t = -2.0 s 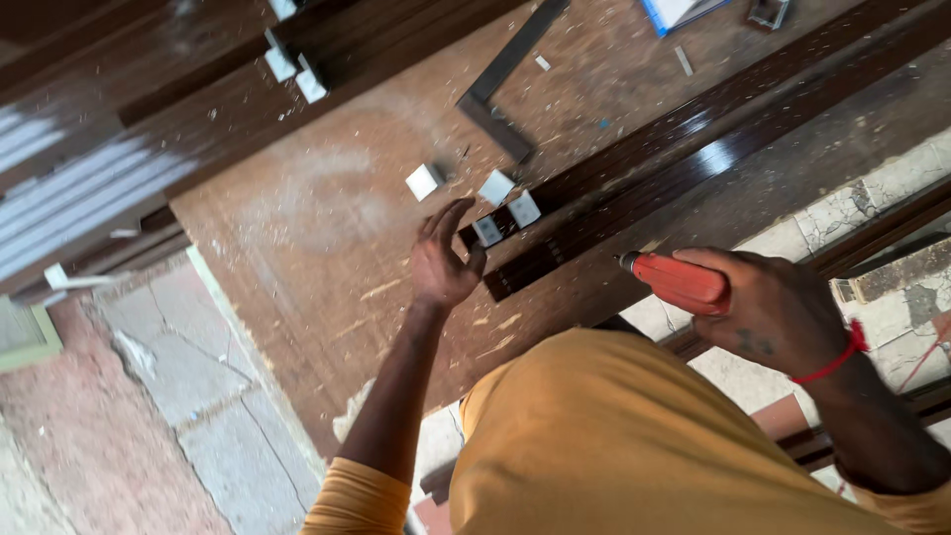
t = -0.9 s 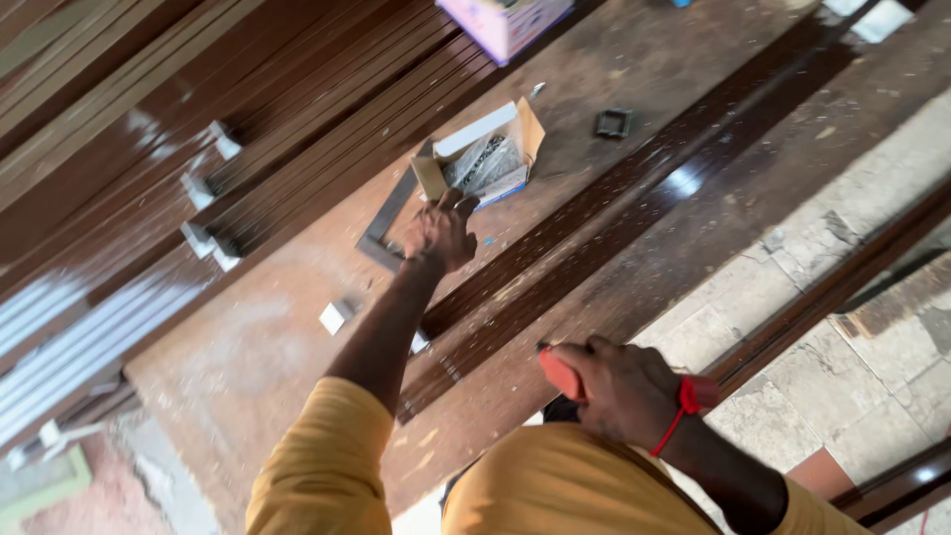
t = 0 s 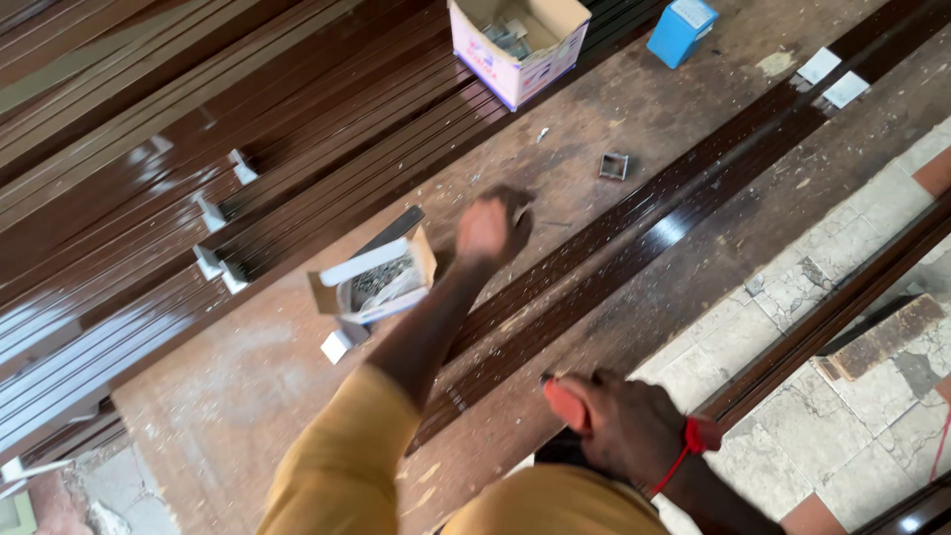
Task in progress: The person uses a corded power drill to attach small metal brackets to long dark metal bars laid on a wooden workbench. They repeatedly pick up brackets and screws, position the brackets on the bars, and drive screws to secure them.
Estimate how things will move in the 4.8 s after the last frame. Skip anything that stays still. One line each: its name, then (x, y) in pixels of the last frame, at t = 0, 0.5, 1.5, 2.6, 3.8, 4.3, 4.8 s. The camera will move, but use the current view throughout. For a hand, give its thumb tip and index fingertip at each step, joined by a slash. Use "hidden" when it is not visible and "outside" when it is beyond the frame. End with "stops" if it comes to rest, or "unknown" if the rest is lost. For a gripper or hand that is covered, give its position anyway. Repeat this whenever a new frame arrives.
red corded power drill: (568, 404) (584, 400) (436, 377) (485, 424) (431, 438) (416, 434) (431, 429)
small silver screw: (542, 134) hidden hidden (415, 332) (416, 400) stops
left hand: (522, 210)/(526, 196) (538, 130)/(526, 128) (355, 358)/(372, 373) (407, 390)/(374, 366) (432, 414)/(407, 384) (426, 431)/(406, 391) (433, 426)/(411, 393)
right hand: (585, 429)/(561, 378) (597, 417)/(570, 364) (439, 390)/(423, 331) (495, 479)/(488, 392) (462, 477)/(419, 403) (452, 465)/(384, 400) (451, 450)/(410, 416)

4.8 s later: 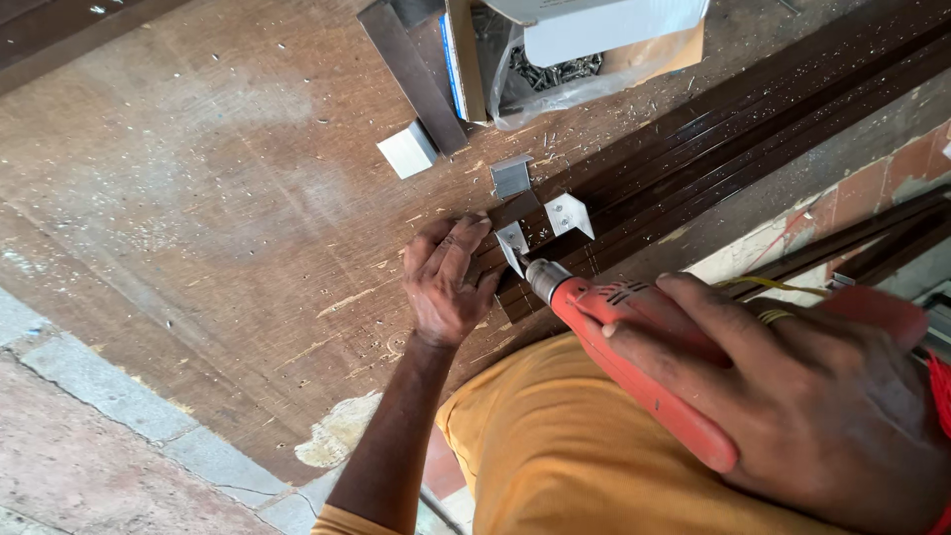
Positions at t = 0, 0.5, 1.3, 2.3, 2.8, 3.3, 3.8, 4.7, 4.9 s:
red corded power drill: (654, 357) (654, 359) (638, 336) (727, 386) (680, 336) (661, 346) (651, 322) (655, 337) (652, 335)
small metal angle bracket: (511, 177) (511, 177) (511, 177) (511, 177) (519, 225) (526, 269) (527, 269) (540, 281) (540, 281)
left hand: (494, 262)/(484, 225) (498, 266)/(485, 223) (500, 262)/(488, 220) (499, 241)/(475, 201) (527, 176)/(499, 160) (532, 269)/(537, 268) (498, 273)/(533, 263) outside (506, 7)/outside
right hand: (687, 390)/(617, 332) (701, 400)/(619, 334) (663, 358)/(614, 323) (763, 420)/(730, 343) (685, 374)/(690, 302) (665, 373)/(670, 319) (660, 353)/(656, 301) (664, 364)/(658, 311) (665, 361)/(656, 315)

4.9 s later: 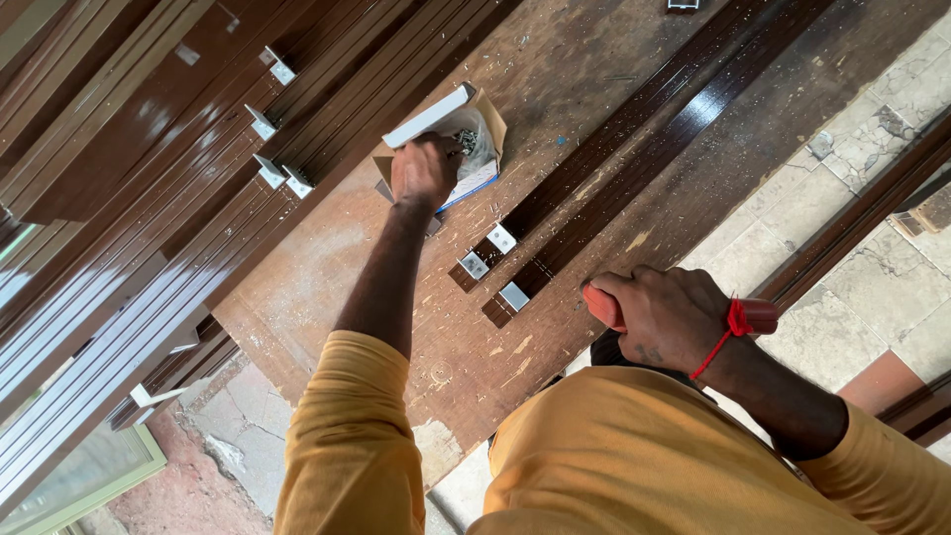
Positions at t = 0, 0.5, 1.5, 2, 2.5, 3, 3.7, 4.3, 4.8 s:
red corded power drill: (603, 306) (602, 309) (616, 374) (627, 374) (628, 352) (672, 337) (668, 338) (661, 337) (660, 335)
small silver screw: hidden hidden (478, 320) (481, 325) (472, 300) (512, 277) (508, 286) stops
left hand: (461, 160)/(430, 156) (434, 138)/(436, 136) (456, 315)/(473, 317) (461, 319)/(476, 319) (383, 259)/(398, 257) (532, 313)/(501, 276) (529, 307)/(507, 280) stops
right hand: (627, 326)/(599, 289) (620, 329)/(593, 291) (634, 421)/(618, 343) (642, 421)/(624, 344) (638, 400)/(635, 323) (676, 385)/(679, 307) (676, 387)/(672, 308) (672, 387)/(666, 306) (671, 383)/(665, 304)

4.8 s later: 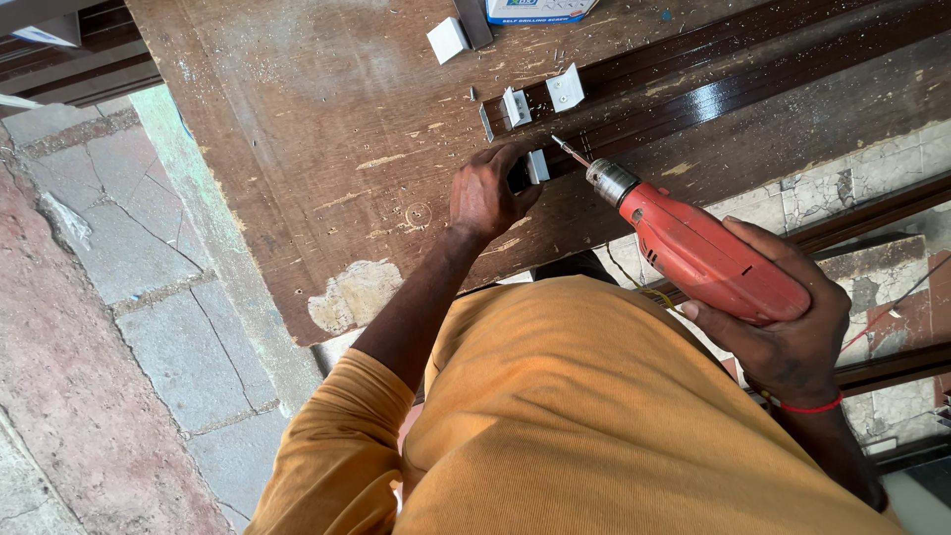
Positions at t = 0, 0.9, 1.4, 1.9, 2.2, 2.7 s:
red corded power drill: (707, 254) (705, 248) (689, 245) (656, 234) (645, 220) (602, 194)
small silver screw: (557, 141) (555, 141) (556, 158) (550, 170) (544, 162) hidden
left hand: (535, 189)/(526, 148) (536, 189)/(527, 151) (532, 192)/(524, 156) (539, 199)/(533, 161) (541, 199)/(533, 161) (541, 210)/(537, 165)
right hand: (692, 303)/(730, 226) (691, 299)/(728, 221) (678, 293)/(709, 210) (661, 281)/(667, 194) (651, 270)/(657, 182) (642, 246)/(589, 152)

